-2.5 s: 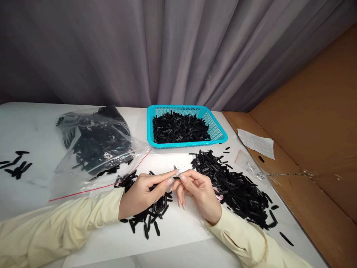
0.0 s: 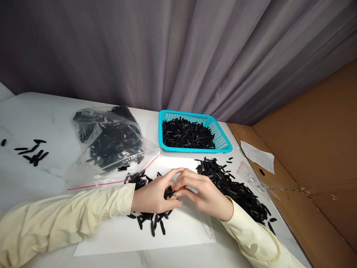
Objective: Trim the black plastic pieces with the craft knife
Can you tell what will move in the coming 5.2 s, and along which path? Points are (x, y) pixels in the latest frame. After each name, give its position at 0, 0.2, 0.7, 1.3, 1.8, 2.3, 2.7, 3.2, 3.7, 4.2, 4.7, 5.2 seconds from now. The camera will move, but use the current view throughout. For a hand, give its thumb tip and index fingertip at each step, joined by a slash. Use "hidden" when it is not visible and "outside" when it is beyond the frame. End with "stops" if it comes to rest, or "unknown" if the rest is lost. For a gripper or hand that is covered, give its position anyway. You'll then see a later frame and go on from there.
handful of black plastic pieces: (168, 193) (167, 192) (165, 187) (163, 183) (163, 182) (164, 184) (163, 179) (162, 180) (161, 181) (159, 182) (161, 183) hidden
small black plastic piece: hidden (176, 191) (184, 181) (181, 187) (189, 178) (185, 177) (185, 177) (183, 179) (183, 178) (195, 138) hidden hidden
left hand: (180, 203)/(188, 171) (182, 201)/(189, 173) (183, 193)/(188, 171) (179, 181)/(186, 172) (182, 181)/(186, 170) (182, 183)/(188, 189) (181, 177)/(183, 182) (182, 175)/(174, 188) (182, 175)/(186, 180) (170, 159)/(181, 163) (171, 159)/(170, 182) (182, 176)/(186, 172)
right hand: (177, 190)/(176, 196) (183, 188)/(181, 192) (188, 181)/(182, 177) (186, 186)/(177, 182) (190, 180)/(186, 176) (187, 178)/(188, 175) (190, 175)/(187, 178) (188, 175)/(188, 182) (188, 175)/(184, 190) (195, 144)/(196, 139) (161, 185)/(163, 185) (180, 185)/(176, 182)

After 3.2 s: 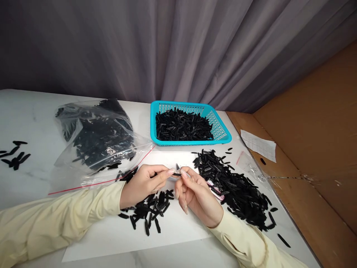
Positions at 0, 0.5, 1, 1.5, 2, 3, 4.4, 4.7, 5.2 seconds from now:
handful of black plastic pieces: (154, 177) (153, 178) (152, 179) (153, 180) hidden hidden (155, 187) (154, 184) (154, 183)
small black plastic piece: (176, 175) (177, 173) (188, 129) hidden hidden hidden hidden hidden hidden
small black plastic piece: hidden hidden hidden hidden (171, 181) (177, 179) (191, 148) hidden hidden
left hand: (176, 171)/(167, 185) (175, 171)/(180, 176) (162, 153)/(175, 157) (163, 154)/(163, 179) (175, 172)/(180, 166) (174, 174)/(182, 176) (165, 162)/(181, 183) (163, 158)/(179, 169) (163, 157)/(163, 184)
right hand: (182, 170)/(182, 177) (182, 170)/(178, 186) (188, 135)/(190, 130) (153, 182)/(154, 182) (172, 183)/(169, 179) (178, 182)/(181, 168) (192, 146)/(196, 140) (170, 162)/(169, 160) (154, 187)/(151, 186)

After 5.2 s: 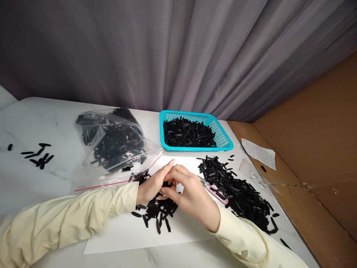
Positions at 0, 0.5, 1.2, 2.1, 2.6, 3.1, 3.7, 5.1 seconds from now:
small black plastic piece: hidden (184, 179) (186, 189) (187, 191) (187, 192) (187, 193) (187, 194) hidden
left hand: (174, 161)/(174, 185) (182, 167)/(182, 189) (187, 184)/(169, 210) (186, 186)/(177, 209) (185, 185)/(176, 211) (185, 186)/(176, 211) (184, 187)/(176, 212) (177, 164)/(187, 176)
right hand: (166, 188)/(164, 187) (186, 175)/(187, 177) (190, 188)/(186, 188) (195, 181)/(187, 208) (191, 185)/(190, 210) (191, 186)/(190, 211) (190, 186)/(193, 214) (175, 187)/(167, 189)

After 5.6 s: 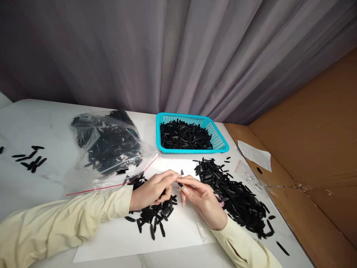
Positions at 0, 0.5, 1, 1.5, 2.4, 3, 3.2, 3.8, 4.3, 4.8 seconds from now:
small black plastic piece: hidden hidden hidden hidden hidden (165, 186) (168, 185) (176, 184) stops
left hand: (178, 176)/(181, 183) (180, 182)/(181, 178) (178, 180)/(180, 174) (179, 183)/(183, 177) (170, 164)/(173, 184) (176, 170)/(179, 179) (177, 172)/(178, 182) (180, 177)/(184, 178) (176, 177)/(183, 177) (177, 179)/(184, 176)
right hand: (184, 190)/(178, 182) (181, 189)/(182, 185) (183, 185)/(180, 197) (185, 186)/(183, 193) (166, 179)/(166, 177) (167, 186)/(167, 186) (171, 185)/(168, 182) (179, 182)/(176, 183) stops

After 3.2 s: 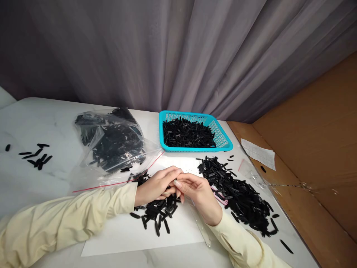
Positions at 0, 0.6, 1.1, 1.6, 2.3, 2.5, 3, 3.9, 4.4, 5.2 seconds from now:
small black plastic piece: (172, 183) (180, 181) (180, 182) (180, 182) (181, 183) (186, 177) hidden hidden hidden hidden
left hand: (181, 170)/(182, 180) (184, 175)/(188, 176) (181, 175)/(187, 174) (181, 177)/(188, 174) (181, 176)/(187, 173) (180, 174)/(187, 172) (175, 168)/(188, 173) (182, 180)/(187, 175) (182, 171)/(186, 171) (182, 180)/(189, 173)
right hand: (175, 183)/(172, 180) (184, 180)/(180, 181) (183, 180)/(181, 182) (185, 180)/(182, 180) (184, 179)/(180, 181) (191, 179)/(192, 179) (178, 189)/(177, 188) (185, 183)/(184, 183) (186, 187)/(185, 181) (189, 180)/(185, 191)

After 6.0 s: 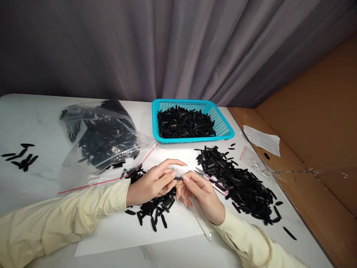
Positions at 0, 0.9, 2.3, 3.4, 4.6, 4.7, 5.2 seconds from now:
left hand: (179, 171)/(187, 167) (179, 173)/(186, 167) (179, 172)/(186, 167) (170, 159)/(184, 161) (179, 169)/(186, 169) (181, 174)/(187, 170) (179, 173)/(185, 167)
right hand: (184, 176)/(181, 187) (184, 178)/(182, 187) (184, 177)/(182, 187) (195, 127)/(197, 128) (178, 185)/(173, 179) (178, 186)/(174, 178) (180, 178)/(178, 190)

